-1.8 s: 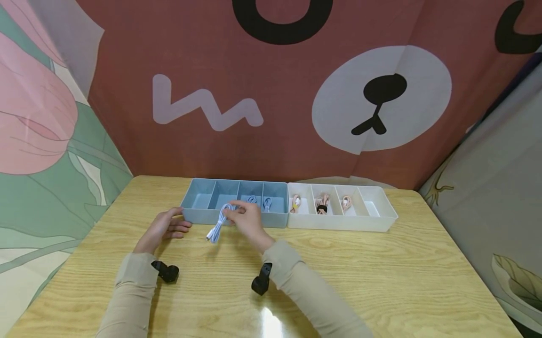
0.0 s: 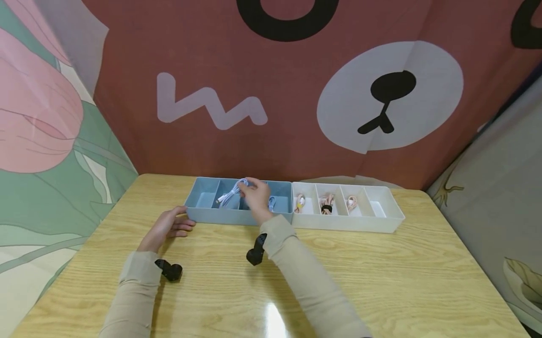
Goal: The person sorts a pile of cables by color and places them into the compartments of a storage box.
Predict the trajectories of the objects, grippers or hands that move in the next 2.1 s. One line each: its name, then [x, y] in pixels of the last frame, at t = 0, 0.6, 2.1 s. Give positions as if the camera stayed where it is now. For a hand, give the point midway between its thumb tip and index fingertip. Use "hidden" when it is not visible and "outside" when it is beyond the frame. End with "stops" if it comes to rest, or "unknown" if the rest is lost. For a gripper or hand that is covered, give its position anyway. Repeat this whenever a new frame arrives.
coiled light blue cable: [232, 192] [236, 200] [234, 203]
left hand: [190, 210] [189, 208] [202, 201]
right hand: [243, 180] [245, 187] [276, 200]

